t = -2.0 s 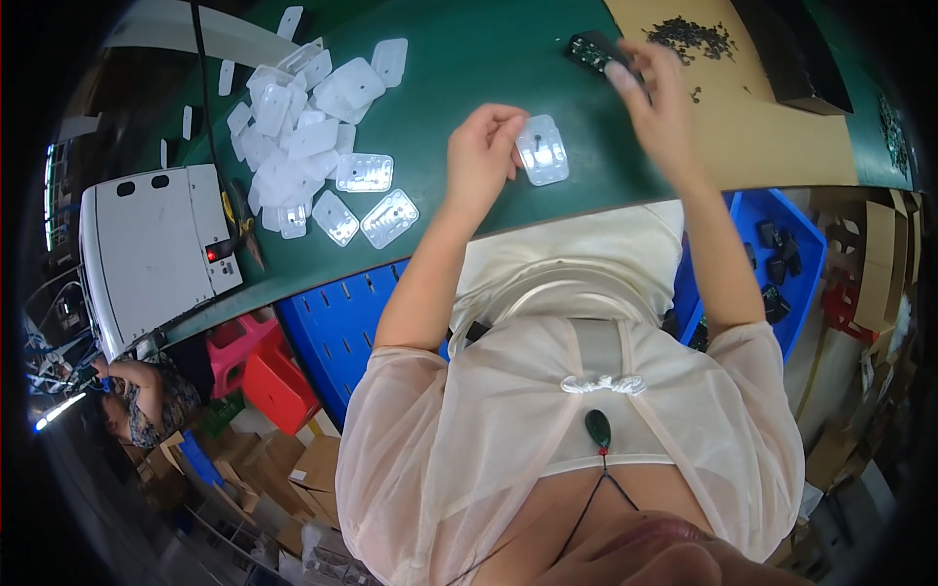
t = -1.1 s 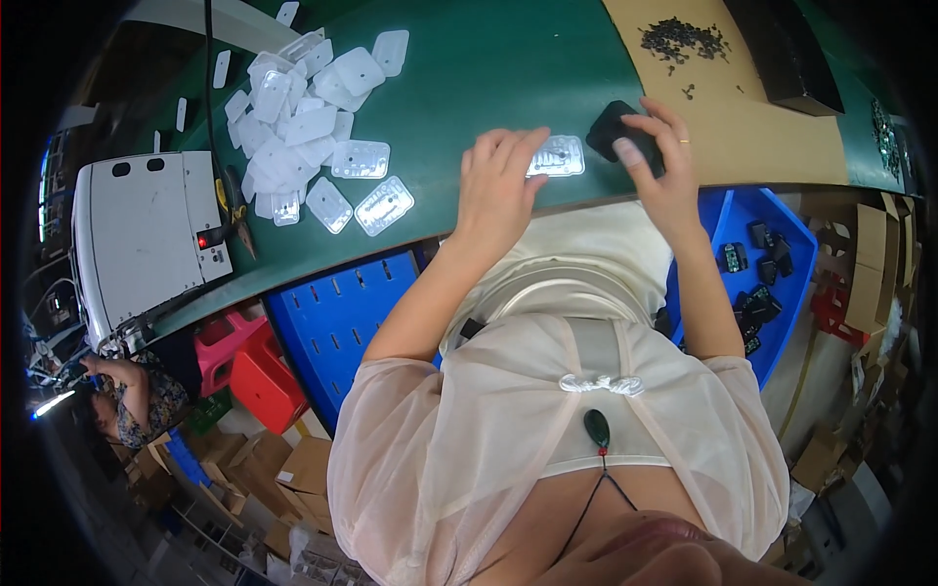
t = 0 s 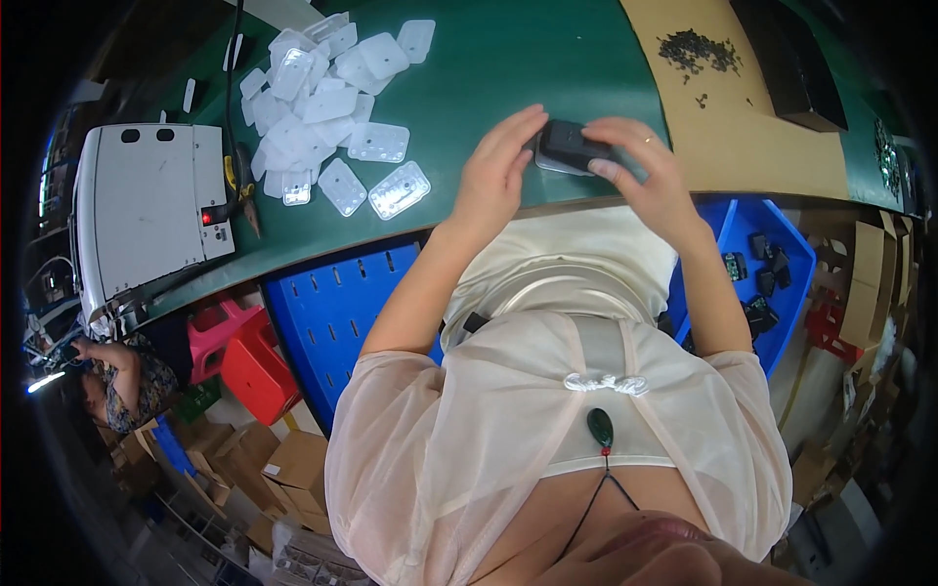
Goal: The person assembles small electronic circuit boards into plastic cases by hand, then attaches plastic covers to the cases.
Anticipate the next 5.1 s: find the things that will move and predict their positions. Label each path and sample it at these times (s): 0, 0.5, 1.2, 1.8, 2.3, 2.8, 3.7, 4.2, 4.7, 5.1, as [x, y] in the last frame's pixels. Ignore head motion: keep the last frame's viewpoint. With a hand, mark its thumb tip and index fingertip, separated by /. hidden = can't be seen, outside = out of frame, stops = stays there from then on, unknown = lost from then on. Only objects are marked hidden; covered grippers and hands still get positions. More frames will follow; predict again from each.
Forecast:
translucent white plastic cover: [564, 163] [568, 162] outside outside outside stops
translucent white plastic cover: [415, 40] [415, 40] [415, 40] [415, 40] [415, 40] [466, 46] [620, 136] [615, 174] [609, 143] [616, 148]
small black button pin: hidden hidden hidden hidden hidden hidden [625, 134] [618, 142] [610, 151] [604, 158]
left hand: [529, 152]/[545, 118] [514, 164]/[557, 138] outside outside [419, 48]/[388, 38] [459, 67]/[457, 34] [618, 153]/[619, 144] [608, 165]/[613, 163] [596, 156]/[590, 142] [599, 163]/[596, 155]
right hand: [601, 161]/[596, 131] [592, 171]/[577, 145] [629, 136]/[625, 127] [624, 138]/[619, 128] [622, 132]/[617, 122] [695, 104]/[702, 97] [635, 139]/[624, 137] [630, 169]/[633, 159] [625, 162]/[630, 160] [618, 162]/[624, 161]

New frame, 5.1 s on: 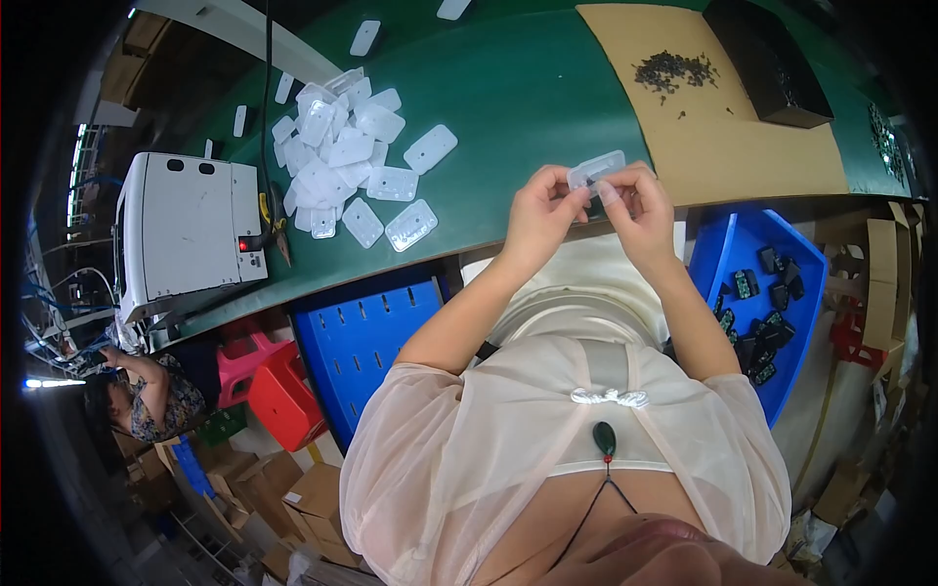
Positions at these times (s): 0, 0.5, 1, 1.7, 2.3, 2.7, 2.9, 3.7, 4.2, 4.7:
translucent white plastic cover: [596, 171] [591, 181] [592, 181] [490, 137] [500, 137] [492, 138] [496, 139] [508, 142] [519, 144] [534, 148]
black plastic case with circuit board: hidden hidden hidden hidden hidden hidden hidden [722, 353] [713, 329] [753, 293]
small black button pin: [591, 183] [586, 179] [581, 174] [501, 136] [512, 136] [503, 135] [505, 137] [514, 137] [521, 139] [533, 143]
left hand: [587, 188]/[584, 182] [571, 186]/[570, 187] [561, 176]/[563, 168] [454, 115]/[448, 104] [462, 116]/[459, 106] [452, 118]/[449, 108] [450, 119]/[449, 111] [461, 120]/[460, 114] [473, 123]/[473, 117] [462, 125]/[462, 114]
right hand: [603, 185]/[609, 184] [595, 183]/[611, 179] [583, 184]/[594, 183] [765, 348]/[765, 353] [725, 378]/[726, 393] [731, 324]/[744, 329] [743, 378]/[745, 387] [718, 342]/[736, 347] [709, 321]/[721, 321] [751, 292]/[752, 286]

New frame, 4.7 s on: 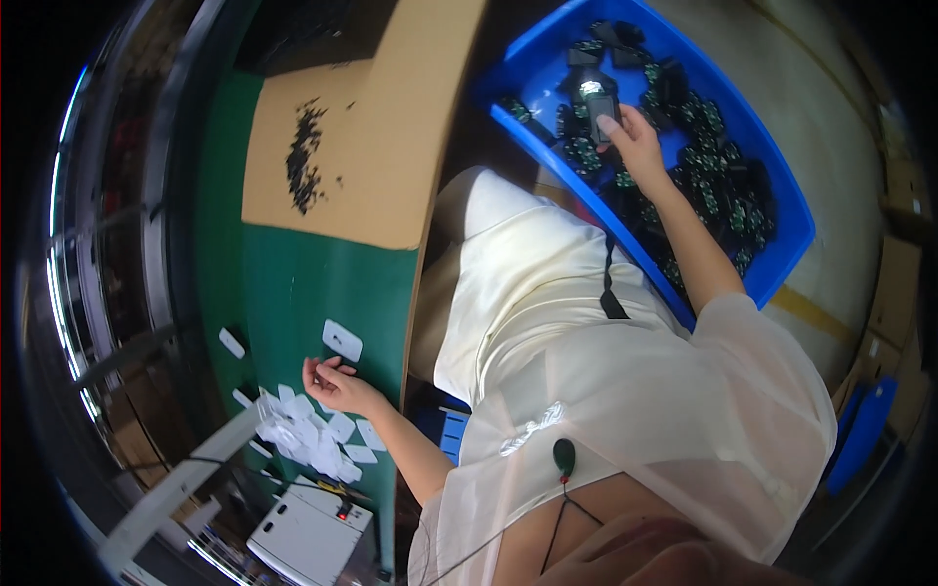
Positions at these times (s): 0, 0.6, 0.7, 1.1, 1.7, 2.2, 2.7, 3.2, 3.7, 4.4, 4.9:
translucent white plastic cover: [342, 340] [342, 340] [342, 340] [342, 340] [342, 340] [342, 340] [342, 340] [342, 340] [346, 321] hidden hidden
black plastic case with circuit board: [602, 114] [401, 319] [411, 327] [429, 351] [411, 339] [404, 343] [405, 334] [400, 334] [366, 261] [366, 316] [367, 305]
small black button pin: [339, 340] [339, 340] [339, 340] [339, 340] [339, 340] [339, 340] [339, 340] [339, 340] [346, 314] hidden hidden
left hand: [317, 367]/[310, 362] [397, 342]/[378, 297] [398, 350]/[381, 299] [393, 366]/[410, 303] [394, 353]/[401, 303] [401, 347]/[383, 313] [392, 341]/[376, 324] [376, 347]/[367, 317] [373, 315]/[332, 315] [370, 348]/[352, 320] [380, 321]/[348, 312]
right hand: [598, 120]/[595, 109] [435, 327]/[388, 316] [420, 322]/[391, 311] [415, 335]/[397, 333] [416, 334]/[401, 335] [418, 339]/[394, 333] [422, 340]/[402, 312] [413, 322]/[395, 308] [367, 261]/[353, 239] [380, 311]/[349, 312] [363, 301]/[340, 297]

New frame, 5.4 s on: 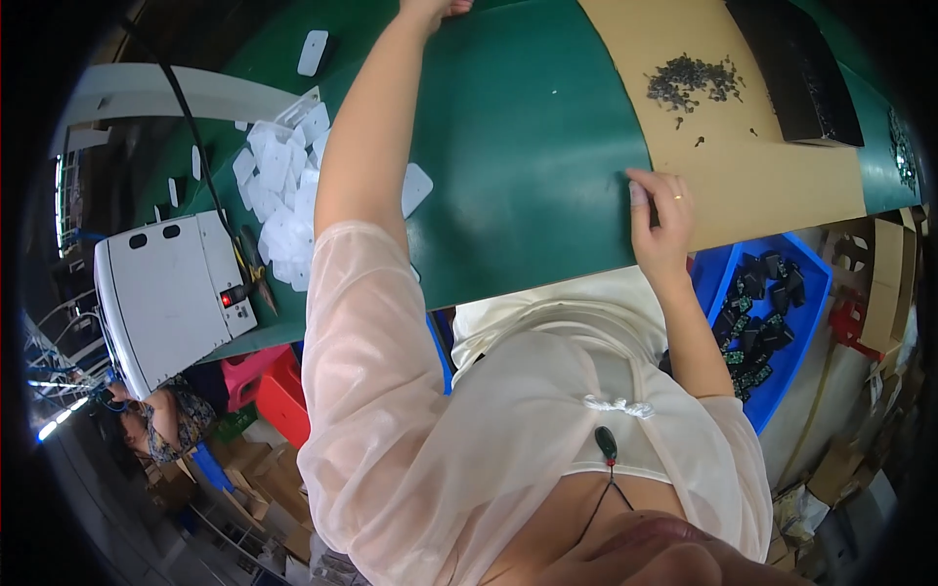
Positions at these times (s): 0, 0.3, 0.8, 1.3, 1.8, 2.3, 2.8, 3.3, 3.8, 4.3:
translucent white plastic cover: [412, 189] [412, 189] [408, 188] [485, 180] [606, 219] [597, 233] [594, 232] [596, 217] [595, 238] [605, 238]
small black button pin: hidden hidden hidden hidden [623, 195] [600, 215] [593, 212] [587, 214] [580, 213] [573, 212]
left hand: outside outside [413, 207]/[401, 173] [472, 178]/[477, 157] [599, 203]/[607, 190] [590, 220]/[597, 214] [586, 219]/[588, 207] [579, 219]/[581, 207] [574, 232]/[576, 224] [541, 205]/[545, 189]
right hand: [637, 184]/[633, 175] [645, 184]/[641, 174] [679, 148]/[677, 135] [681, 110]/[690, 106] [640, 193]/[636, 174] [612, 222]/[615, 215] [610, 221]/[610, 215] [600, 224]/[609, 223] [596, 235]/[613, 212] [594, 246]/[622, 214]

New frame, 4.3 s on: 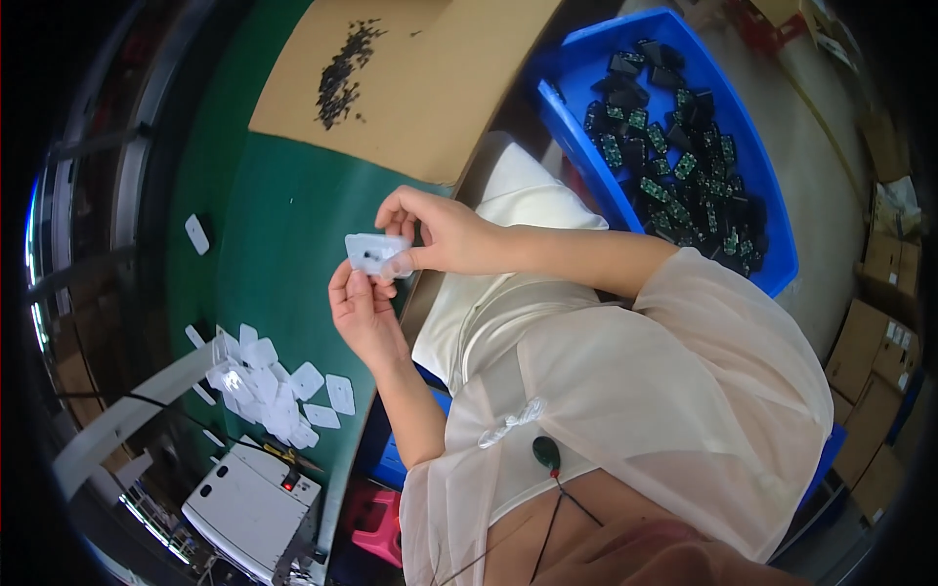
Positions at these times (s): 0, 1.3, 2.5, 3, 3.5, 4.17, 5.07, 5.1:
translucent white plastic cover: [378, 253] [328, 300] [361, 264] hidden hidden [324, 240] [204, 174] [202, 198]
black plastic case with circuit board: hidden [569, 105] [367, 204] [333, 300] [328, 291] [313, 233] hidden hidden
small black button pin: [368, 253] [330, 294] [387, 233] hidden hidden hidden hidden hidden
left hand: [353, 271]/[349, 258] [337, 294]/[310, 294] [395, 256]/[364, 237] [374, 282]/[358, 245] [383, 289]/[371, 250] [349, 226]/[325, 217] [226, 162]/[222, 177] [226, 174]/[221, 187]
right hand: [395, 259]/[389, 217] [576, 85]/[580, 68] [410, 155]/[397, 138] [396, 239]/[364, 234] [403, 238]/[368, 240] [369, 195]/[354, 182] [415, 174]/[396, 173] [413, 175]/[394, 175]

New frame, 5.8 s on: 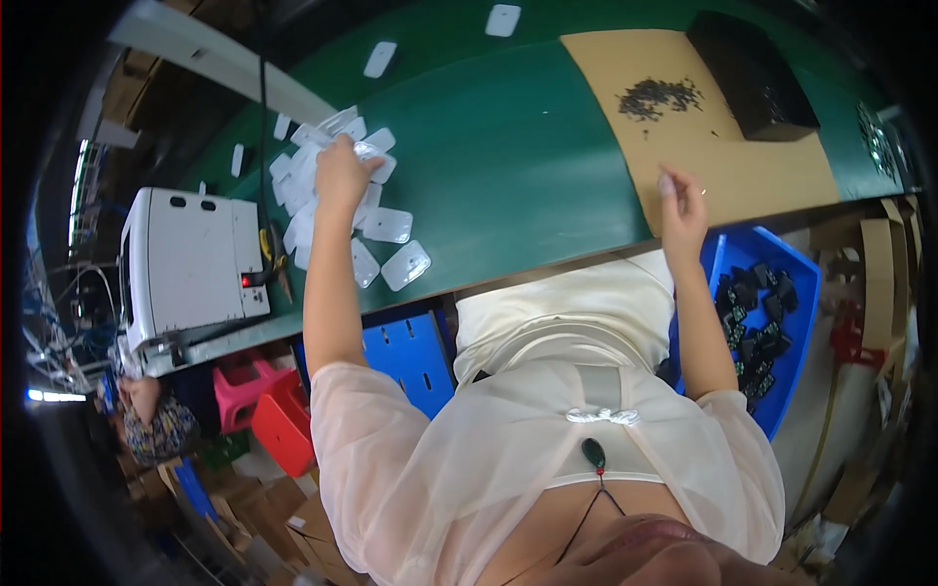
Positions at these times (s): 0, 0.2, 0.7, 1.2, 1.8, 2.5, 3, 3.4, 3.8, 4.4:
translucent white plastic cover: [366, 152] [391, 144] [557, 206] [581, 215] [584, 207] [586, 221] [596, 220] [543, 192] [498, 184] [515, 187]
black plastic case with circuit board: hidden hidden hidden hidden hidden hidden hidden hidden [745, 401] [751, 382]
small black button pin: hidden hidden hidden [585, 214] [578, 217] [580, 226] [557, 201] [542, 185] [499, 179] [517, 183]
left hand: [377, 152]/[353, 148] [388, 147]/[371, 143] [542, 199]/[546, 188] [576, 215]/[583, 205] [570, 218]/[569, 201] [575, 225]/[575, 221] [573, 221]/[578, 211] [533, 168]/[538, 168] [495, 154]/[498, 152] [530, 208]/[510, 167]
right hand: [662, 176]/[661, 165] [665, 145]/[673, 136] [628, 151]/[628, 147] [600, 211]/[599, 201] [593, 221]/[599, 220] [596, 220]/[612, 203] [591, 229]/[606, 220] [750, 353]/[751, 352] [747, 392]/[749, 399] [748, 378]/[762, 386]

